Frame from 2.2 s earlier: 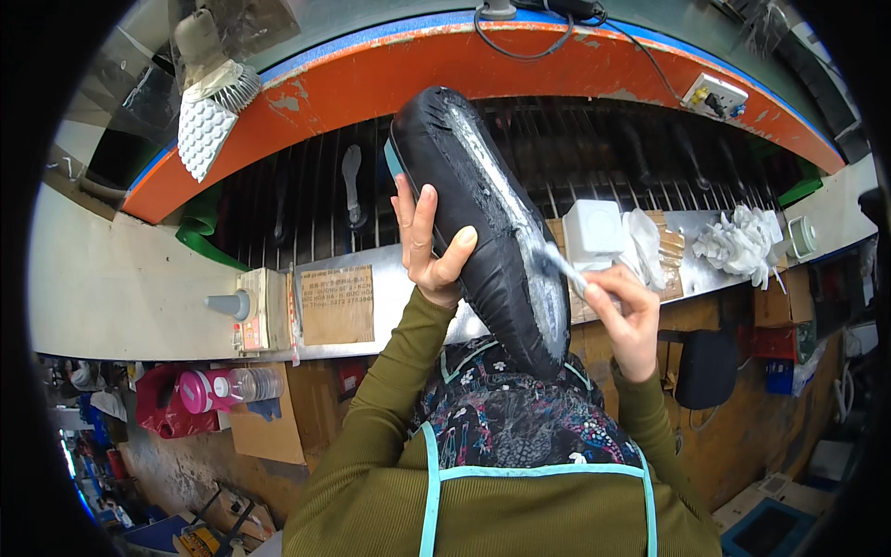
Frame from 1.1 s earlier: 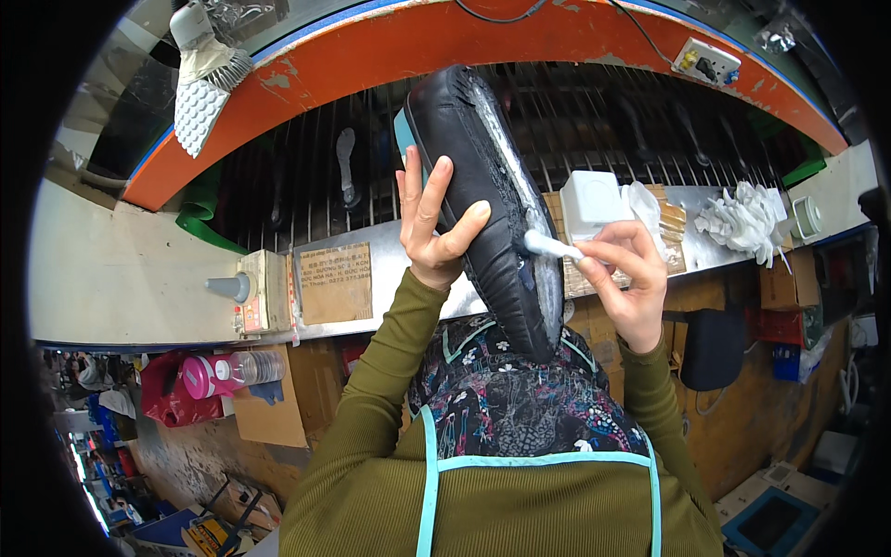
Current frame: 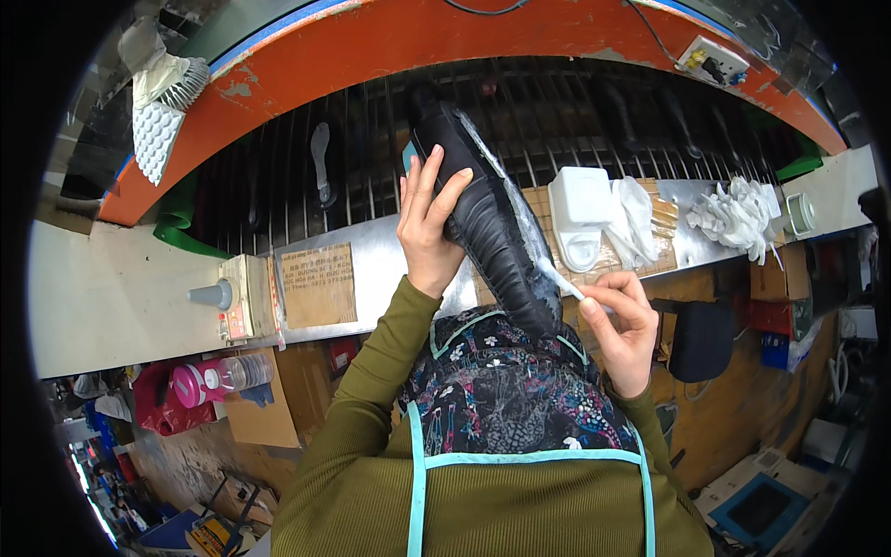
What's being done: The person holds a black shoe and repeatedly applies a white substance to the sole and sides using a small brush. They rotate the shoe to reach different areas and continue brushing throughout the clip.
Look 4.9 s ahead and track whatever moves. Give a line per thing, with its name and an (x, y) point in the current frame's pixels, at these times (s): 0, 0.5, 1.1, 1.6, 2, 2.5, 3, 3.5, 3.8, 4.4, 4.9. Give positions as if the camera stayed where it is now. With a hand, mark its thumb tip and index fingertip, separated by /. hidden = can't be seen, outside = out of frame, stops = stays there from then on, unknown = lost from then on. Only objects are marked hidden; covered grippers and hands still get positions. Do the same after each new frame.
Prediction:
black shoe on a teal last: (490, 223) (473, 214) (481, 197) (511, 213) (539, 224) (570, 255) (442, 229) (392, 224) (483, 212) (531, 208) (525, 206)
small white brush: (564, 283) (545, 240) (572, 265) (584, 239) (585, 213) (598, 225) (601, 266) (598, 272) (594, 220) (578, 154) (584, 104)
left hand: (486, 212)/(472, 171) (465, 207)/(456, 170) (470, 196)/(458, 149) (500, 211)/(483, 157) (539, 279)/(528, 200) (579, 342)/(589, 280) (395, 276)/(414, 187) (328, 210)/(422, 178) (424, 191)/(468, 181) (519, 254)/(512, 173) (516, 259)/(507, 171)
right hand: (581, 304)/(580, 285) (567, 255)/(565, 237) (586, 276)/(583, 259) (589, 251)/(588, 231) (583, 223)/(580, 202) (599, 229)/(596, 208) (611, 275)/(613, 272) (607, 276)/(602, 284) (604, 236)/(605, 230) (598, 180)/(603, 161) (603, 127)/(608, 109)

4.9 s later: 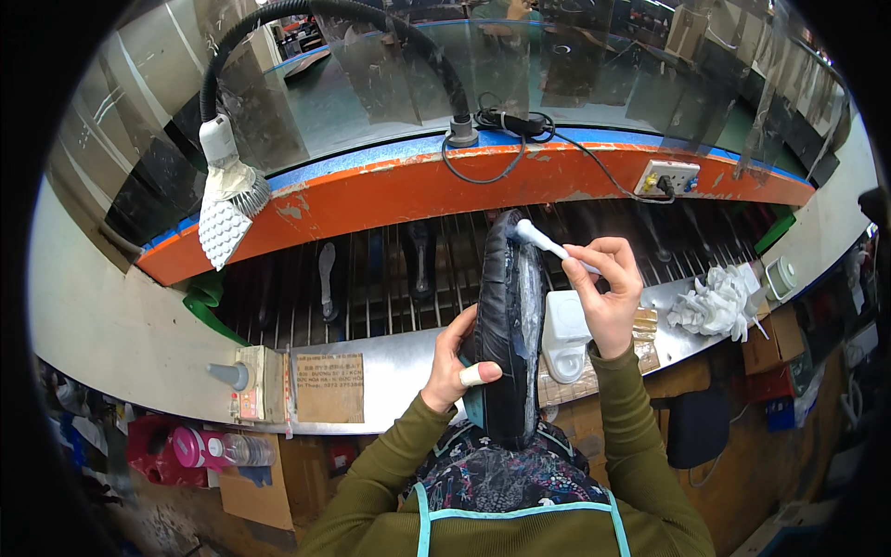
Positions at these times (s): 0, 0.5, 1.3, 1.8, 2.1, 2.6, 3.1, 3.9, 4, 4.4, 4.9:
black shoe on a teal last: (508, 330) (506, 331) (499, 336) (492, 346) (482, 350) (470, 355) (449, 347) (448, 347) (448, 348) (454, 358) (462, 378)
small white brush: (551, 246) (546, 271) (538, 321) (539, 348) (524, 354) (506, 329) (504, 364) (511, 387) (511, 387) (507, 381) (495, 371)
left hand: (500, 369)/(496, 302) (493, 352)/(497, 301) (480, 319)/(496, 307) (469, 320)/(484, 311) (465, 332)/(470, 320) (458, 345)/(458, 327) (433, 329)/(438, 314) (425, 311)/(441, 312) (425, 310)/(445, 313) (432, 306)/(464, 319) (457, 328)/(502, 344)
right hand: (566, 263)/(570, 248) (558, 280)/(560, 264) (553, 325)/(552, 310) (552, 360)/(548, 352) (540, 366)/(540, 356) (523, 340)/(524, 328) (516, 371)/(513, 360) (523, 391)/(521, 379) (523, 391)/(521, 379) (522, 384)/(520, 371) (510, 370)/(505, 357)

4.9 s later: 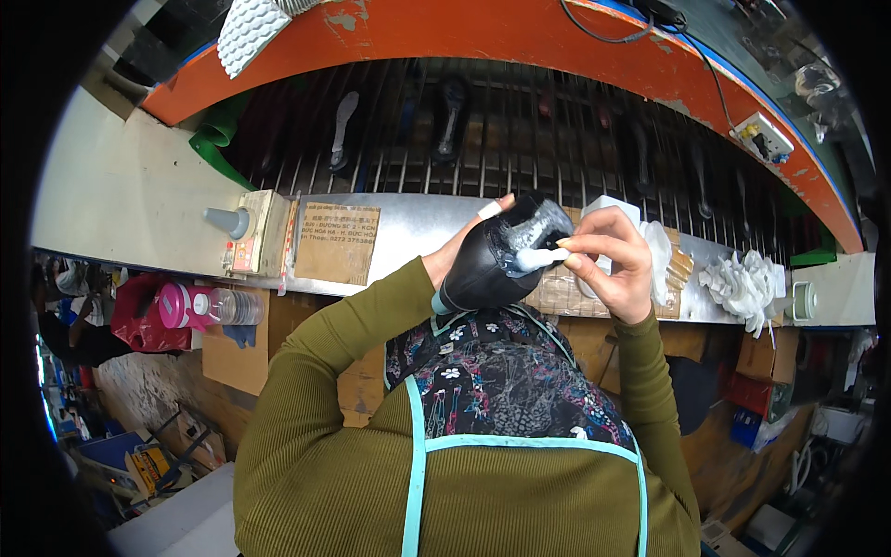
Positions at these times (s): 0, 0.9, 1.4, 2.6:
black shoe on a teal last: (498, 256) (543, 310) (550, 314) (518, 195)
small white brush: (547, 256) (530, 249) (541, 259) (567, 256)
left hand: (508, 197)/(553, 230) (552, 302)/(579, 351) (548, 302)/(571, 355) (470, 164)/(522, 165)
right hand: (564, 260)/(564, 243) (551, 249)/(540, 227) (570, 258)/(560, 241) (589, 272)/(597, 258)

